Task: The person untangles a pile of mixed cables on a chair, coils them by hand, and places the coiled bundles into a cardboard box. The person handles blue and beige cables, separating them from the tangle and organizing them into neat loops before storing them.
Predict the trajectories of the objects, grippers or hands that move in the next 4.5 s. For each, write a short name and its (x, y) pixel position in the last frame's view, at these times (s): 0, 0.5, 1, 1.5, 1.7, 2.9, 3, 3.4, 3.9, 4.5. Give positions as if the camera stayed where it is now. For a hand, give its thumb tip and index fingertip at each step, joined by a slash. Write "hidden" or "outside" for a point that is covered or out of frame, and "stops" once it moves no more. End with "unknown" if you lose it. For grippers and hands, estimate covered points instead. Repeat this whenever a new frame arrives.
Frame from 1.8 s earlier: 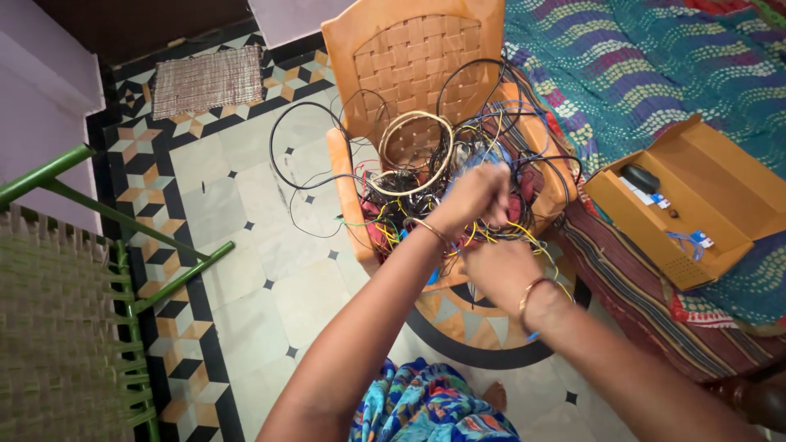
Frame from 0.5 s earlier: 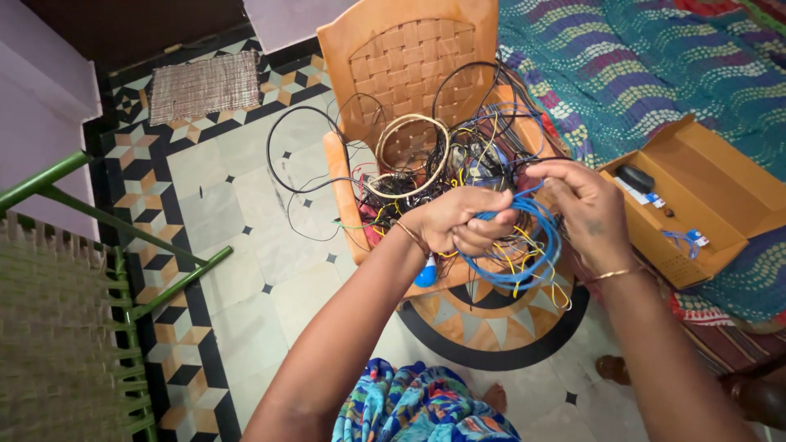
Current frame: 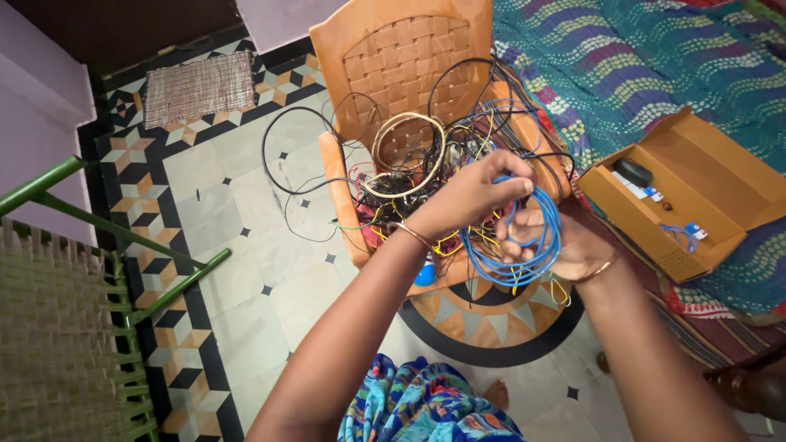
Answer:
blue cable: (513, 236) (505, 219) (509, 211) (528, 218) (522, 233) (511, 238) (510, 242) (505, 248) (498, 253) (518, 272)
left hand: (526, 184)/(523, 186) (511, 163)/(508, 185) (508, 163)/(509, 182) (549, 214)/(543, 194) (551, 215)/(545, 191) (533, 227)/(525, 217) (535, 230)/(525, 220) (535, 212)/(525, 199) (517, 187)/(501, 199) (538, 212)/(533, 209)
right hand: (520, 221)/(510, 226) (525, 210)/(523, 199) (520, 208)/(523, 204) (539, 178)/(529, 184) (517, 215)/(513, 212) (545, 191)/(535, 199) (533, 207)/(517, 211) (522, 216)/(510, 224) (505, 217)/(516, 211) (541, 205)/(535, 201)

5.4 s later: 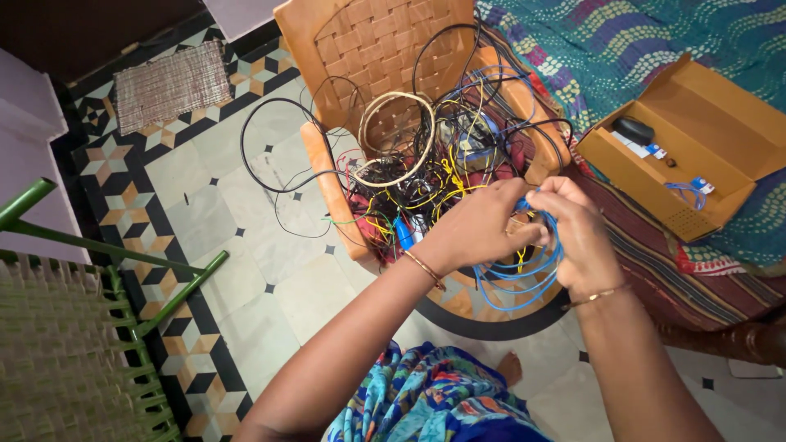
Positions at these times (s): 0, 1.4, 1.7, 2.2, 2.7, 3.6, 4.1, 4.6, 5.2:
blue cable: (517, 259) (679, 219) (720, 216) (746, 181) (702, 192) (662, 197) (647, 194) (654, 200) (704, 208)
left hand: (536, 223)/(526, 197) (648, 181)/(648, 202) (690, 188)/(688, 206) (713, 162)/(704, 176) (686, 177)/(670, 178) (649, 197)/(642, 177) (642, 198)/(638, 172) (649, 203)/(647, 177) (680, 172)/(652, 133)
right hand: (536, 195)/(543, 194) (745, 211)/(706, 221) outside/(752, 207) (781, 194)/outside (720, 202)/(732, 185) (673, 211)/(682, 193) (628, 216)/(634, 204) (651, 217)/(662, 201) (705, 174)/(724, 154)

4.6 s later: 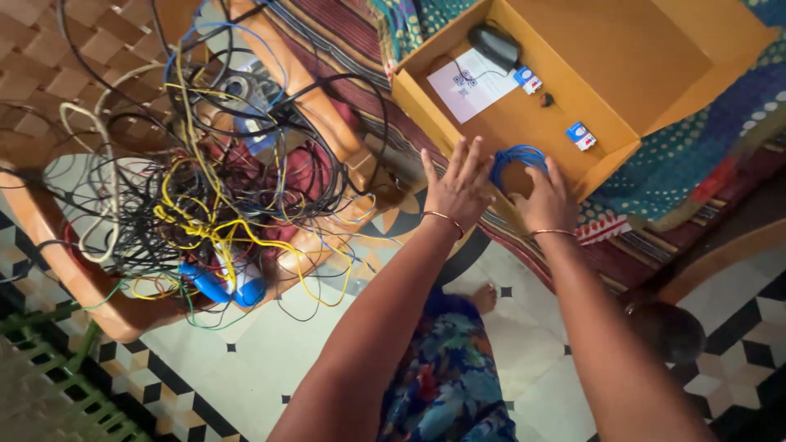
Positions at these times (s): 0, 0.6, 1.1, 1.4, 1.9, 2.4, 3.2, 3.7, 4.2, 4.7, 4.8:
blue cable: (519, 168) (516, 252) stops
thick beige cable: (93, 182) (93, 182) (93, 182) (93, 182) (93, 182) (93, 182) (146, 202) (167, 215) (163, 199) (199, 172) (201, 167)
left hand: (492, 199)/(489, 156) (422, 265)/(363, 211) (203, 401)/(126, 368) (107, 400)/(47, 371) (89, 368)/(64, 342) (124, 360)/(104, 338) (85, 355)/(71, 337) (170, 284)/(188, 274) (102, 280)/(95, 263) (146, 240)/(142, 231) (145, 233)/(141, 226)
right hand: (513, 197)/(529, 169) (472, 250)/(498, 214) (252, 394)/(255, 356) (190, 384)/(187, 351) (172, 330)/(172, 304) (157, 313)/(139, 292) (133, 287)/(146, 269) (181, 326)/(177, 315) (182, 348)/(160, 331) (227, 359)/(218, 347) (239, 365)/(230, 352)

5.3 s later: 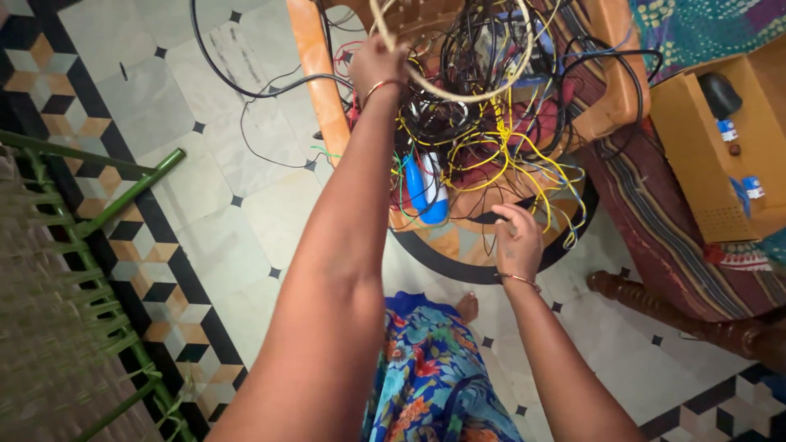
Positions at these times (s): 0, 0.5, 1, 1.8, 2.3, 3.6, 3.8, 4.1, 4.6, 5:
thick beige cable: (452, 49) (459, 62) (618, 152) (589, 81) (520, 115) (459, 104) (497, 81) (558, 33) (419, 23) (447, 83)
left hand: (408, 48)/(396, 41) (500, 125)/(491, 104) (391, 102)/(384, 116) (597, 287)/(637, 266) (497, 362)/(560, 353) (506, 212)/(572, 192) (461, 154)/(510, 123) outside outside (513, 164)/(544, 134)
right hand: (499, 222)/(497, 209) (516, 114)/(533, 97) outside (710, 5)/(580, 37) outside/(572, 11) (617, 8)/(563, 21) outside outside (508, 144)/(496, 129) (626, 18)/(567, 30)

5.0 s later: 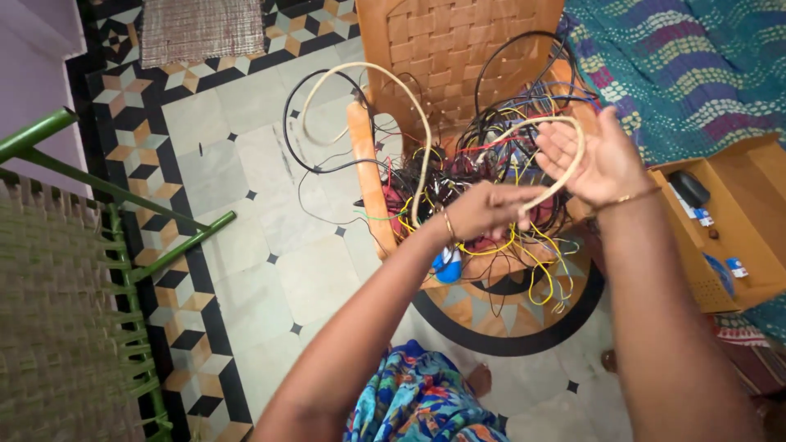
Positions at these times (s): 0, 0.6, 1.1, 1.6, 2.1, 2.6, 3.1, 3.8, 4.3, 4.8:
thick beige cable: (467, 153) (447, 169) (427, 183) (427, 147) (478, 147) (565, 74) (527, 149) (550, 189) (616, 99) (563, 139)
left hand: (515, 211)/(538, 190) (456, 189)/(462, 193) (450, 164)/(452, 159) (459, 148)/(468, 142) (509, 145)/(523, 146) (461, 159)/(467, 182) (552, 157)/(576, 163) (593, 198)/(605, 189) outside/(651, 4) (387, 62)/(419, 91)
right hand: (591, 117)/(553, 124) (518, 187)/(510, 179) (462, 211)/(464, 201) (481, 206)/(480, 190) (588, 135)/(589, 120) outside/(761, 159) (545, 226)/(548, 205) (611, 187)/(600, 191) (478, 237)/(481, 210) (750, 58)/(732, 54)

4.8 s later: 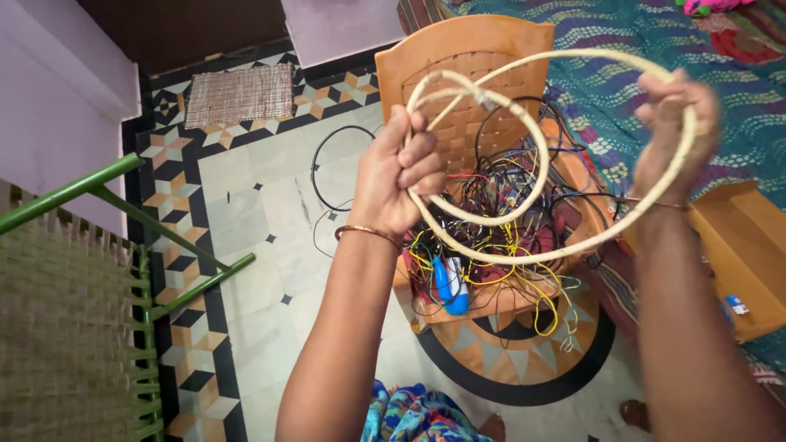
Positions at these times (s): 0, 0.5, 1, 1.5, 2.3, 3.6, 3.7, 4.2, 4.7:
thick beige cable: (528, 160) (533, 202) (522, 236) (592, 197) (448, 230) (448, 188) (477, 178) (461, 231) (469, 212)
left hand: (398, 105)/(420, 122) (464, 164)/(482, 168) (534, 188)/(534, 185) (444, 156)/(442, 167) (347, 166)/(343, 164) (352, 119)/(349, 113) (360, 146)/(356, 146) (338, 200)/(341, 202) (326, 160)/(326, 154)
right hand: (657, 102)/(648, 101) (635, 185)/(619, 157) (557, 195)/(545, 188) (656, 156)/(655, 140) (491, 212)/(493, 198) (495, 190)/(508, 178) (527, 180)/(540, 168) (499, 227)/(500, 218) (515, 229)/(516, 222)

